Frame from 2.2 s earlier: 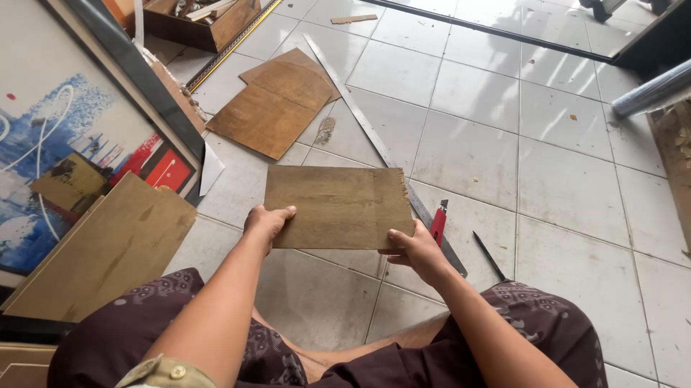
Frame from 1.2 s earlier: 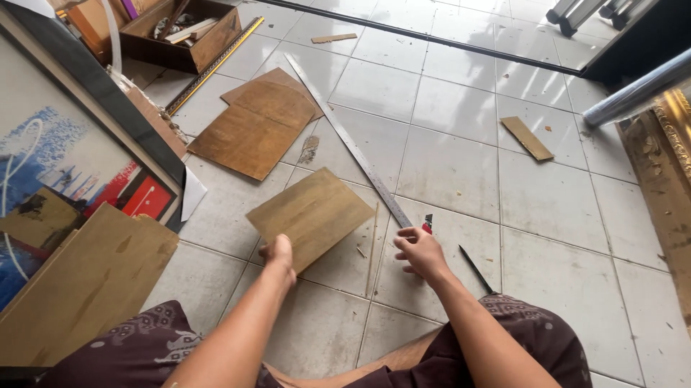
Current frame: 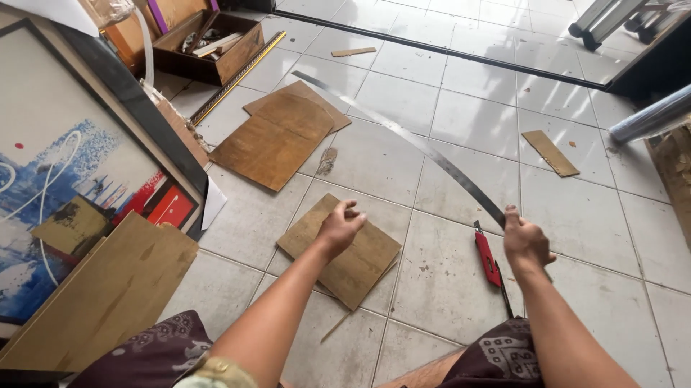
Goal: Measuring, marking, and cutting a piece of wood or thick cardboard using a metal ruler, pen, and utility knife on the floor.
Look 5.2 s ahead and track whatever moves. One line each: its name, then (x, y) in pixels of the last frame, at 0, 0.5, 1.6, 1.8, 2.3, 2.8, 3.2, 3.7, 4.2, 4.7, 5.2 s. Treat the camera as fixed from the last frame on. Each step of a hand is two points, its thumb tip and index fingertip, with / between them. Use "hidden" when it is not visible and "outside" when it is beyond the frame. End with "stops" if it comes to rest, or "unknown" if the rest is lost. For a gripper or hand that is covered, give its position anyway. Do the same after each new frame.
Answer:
rectangular brown board: (339, 251) (339, 251) (344, 229) (345, 238) (341, 228) (330, 220) stops
long metal ruler: (434, 155) (432, 173) (462, 262) (458, 275) (458, 285) (458, 285) (458, 285) (457, 285) (460, 286) (460, 292) (450, 286)
black pen: (506, 301) (506, 301) (506, 301) (510, 294) (517, 280) (522, 269) (537, 264) (423, 266) (410, 272) (407, 274) (399, 262)
left hand: (367, 217)/(355, 204) (403, 158)/(404, 159) (353, 281)/(351, 277) (351, 289)/(346, 284) (346, 286)/(343, 272) (346, 284)/(343, 265) (346, 285)/(340, 261) (327, 265)/(313, 246) (320, 269)/(292, 247) (300, 238)/(272, 236) (297, 237)/(273, 239)
right hand: (511, 207)/(507, 220) (557, 230)/(557, 256) (450, 266)/(465, 272) (449, 266)/(463, 284) (474, 270)/(476, 269) (510, 276)/(520, 287) (530, 255)/(529, 259) (421, 268)/(414, 251) (418, 284)/(415, 265) (427, 289)/(417, 270) (423, 288)/(417, 268)

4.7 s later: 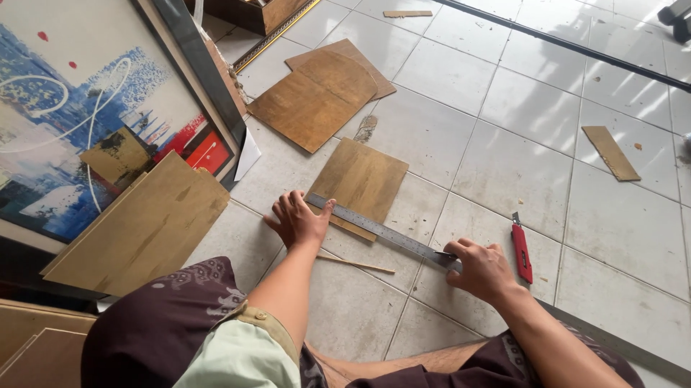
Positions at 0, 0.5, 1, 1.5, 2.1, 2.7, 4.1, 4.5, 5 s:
rectangular brown board: (357, 189) (357, 189) (357, 189) (357, 189) (357, 189) (357, 189) (357, 189) (360, 193) (328, 239)
long metal ruler: (491, 282) (482, 275) (483, 273) (483, 273) (483, 273) (483, 273) (495, 279) (504, 272) (498, 269)
black pen: (449, 255) (448, 253) (451, 222) (425, 216) (417, 218) (415, 214) (445, 258) (451, 244) (447, 244)
left hand: (332, 204)/(304, 197) (329, 203)/(305, 201) (333, 203)/(310, 202) (332, 205)/(310, 203) (332, 204)/(311, 203) (332, 205)/(311, 203) (376, 238)/(356, 222) (378, 260)/(367, 229) (357, 242)/(342, 217)
right hand: (454, 274)/(447, 253) (451, 272)/(447, 252) (442, 225)/(452, 209) (414, 197)/(403, 204) (399, 203)/(389, 214) (394, 205)/(390, 224) (430, 270)/(432, 241) (440, 252)/(440, 233) (437, 249)/(436, 231)

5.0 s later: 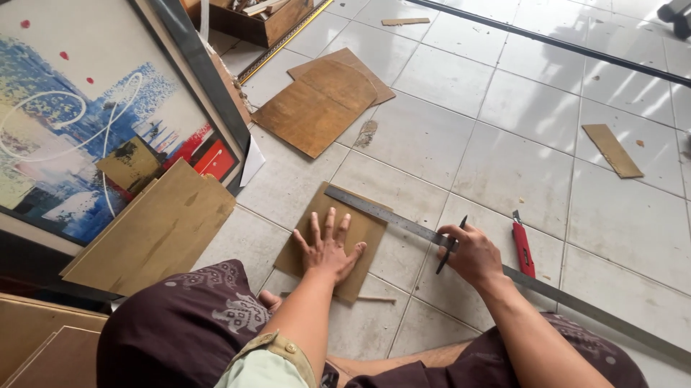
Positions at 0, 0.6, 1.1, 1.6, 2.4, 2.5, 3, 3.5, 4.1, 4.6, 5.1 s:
long metal ruler: (502, 269) (483, 259) (475, 249) (472, 247) (472, 247) (472, 247) (472, 247) (472, 247) (501, 265) (500, 265) (505, 204)
black pen: (451, 245) (442, 243) (438, 237) (444, 213) (407, 192) (403, 192) (399, 192) (400, 190) (464, 235) (515, 271) (510, 214)
left hand: (362, 244)/(347, 220) (331, 194)/(301, 187) (318, 190)/(302, 189) (319, 193)/(305, 191) (318, 193)/(304, 191) (319, 193)/(305, 191) (319, 193)/(305, 191) (319, 193)/(305, 191) (382, 204)/(375, 200) (450, 275)/(446, 271) (322, 284)/(350, 230)
right hand: (442, 250)/(440, 233) (429, 250)/(426, 231) (422, 238)/(427, 224) (430, 193)/(415, 198) (386, 192)/(383, 200) (383, 193)/(382, 204) (381, 192)/(382, 204) (382, 192)/(382, 203) (491, 248)/(498, 248) (501, 282)/(506, 263) (488, 205)/(494, 198)

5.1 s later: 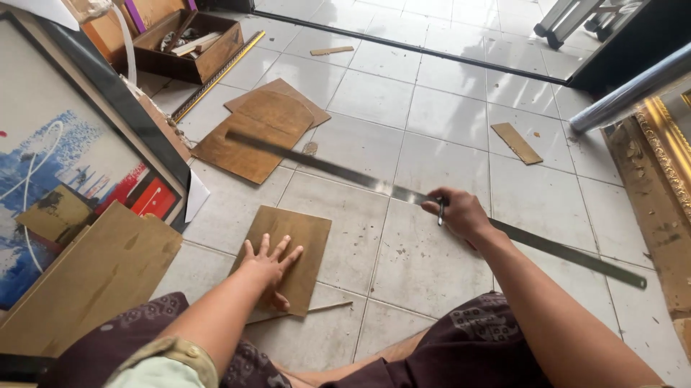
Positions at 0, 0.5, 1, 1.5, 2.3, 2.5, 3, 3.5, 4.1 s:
rectangular brown board: (281, 260) (319, 211) stops
long metal ruler: (432, 203) (401, 100) (355, 148) (341, 189) (348, 192) (350, 195) (357, 187) (353, 187) (354, 183)
black pen: (441, 211) (395, 111) (360, 126) (379, 246) (474, 217) (399, 243) (369, 260) stops
thin wood sliver: (308, 310) (308, 310) (308, 310) (367, 227) (433, 107) (441, 94) stops
left hand: (280, 310)/(302, 251) (374, 204)/(368, 202) (356, 199)/(361, 202) (343, 225)/(346, 223) (355, 230)/(356, 228) (355, 233)/(359, 230) (344, 221)/(351, 214) (343, 215)/(345, 204) (354, 211)/(350, 188)
right hand: (421, 206)/(425, 199) (397, 103)/(401, 85) (354, 125)/(366, 117) (375, 243)/(368, 230) (453, 200)/(454, 194) (379, 229)/(385, 227) (360, 265)/(375, 232) (356, 264)/(370, 233) (352, 263)/(365, 240)

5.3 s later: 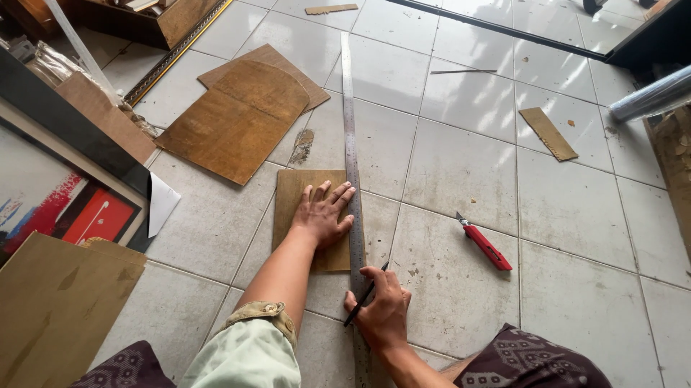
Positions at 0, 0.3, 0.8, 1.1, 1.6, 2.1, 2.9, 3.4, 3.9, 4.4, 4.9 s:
black pen: (366, 294) (366, 297) (369, 297) (368, 296) (368, 298) (368, 298) (368, 297) (369, 295) (372, 300) (418, 298) (418, 298)
red utility knife: (486, 245) (486, 245) (486, 245) (486, 245) (486, 245) (486, 245) (486, 245) (486, 245) (486, 245) (480, 235) (453, 224)
left hand: (352, 218)/(349, 187) (353, 222)/(350, 188) (353, 244)/(351, 188) (352, 245)/(349, 187) (351, 246)/(349, 187) (352, 248)/(349, 187) (352, 253)/(349, 187) (352, 254)/(349, 187) (350, 254)/(348, 187) (352, 241)/(354, 186) (348, 239)/(351, 187)
right hand: (351, 293)/(362, 270) (352, 296)/(361, 272) (355, 296)/(364, 266) (353, 297)/(361, 270) (353, 298)/(360, 274) (353, 297)/(359, 274) (352, 297)/(359, 273) (353, 297)/(360, 274) (358, 300)/(362, 277) (475, 249)/(478, 232) (438, 216)/(444, 225)

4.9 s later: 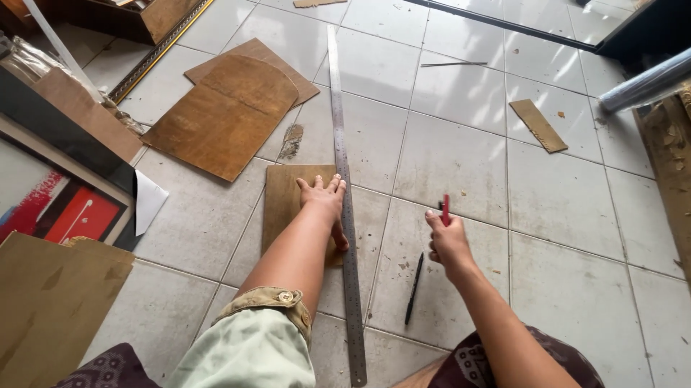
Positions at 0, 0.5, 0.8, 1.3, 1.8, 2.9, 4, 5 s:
red utility knife: (446, 219) (373, 188) (353, 176) (352, 183) (359, 232) (378, 207) (364, 280) (355, 175)
left hand: (340, 236)/(343, 183) (338, 232)/(343, 180) (333, 223)/(343, 180) (334, 223)/(342, 179) (339, 230)/(343, 180) stops
right hand: (431, 211)/(437, 220) (368, 189)/(366, 196) (347, 179)/(353, 185) (347, 190)/(358, 200) (359, 236)/(364, 247) (375, 211)/(374, 220) (366, 283)/(369, 292) (352, 175)/(355, 187)

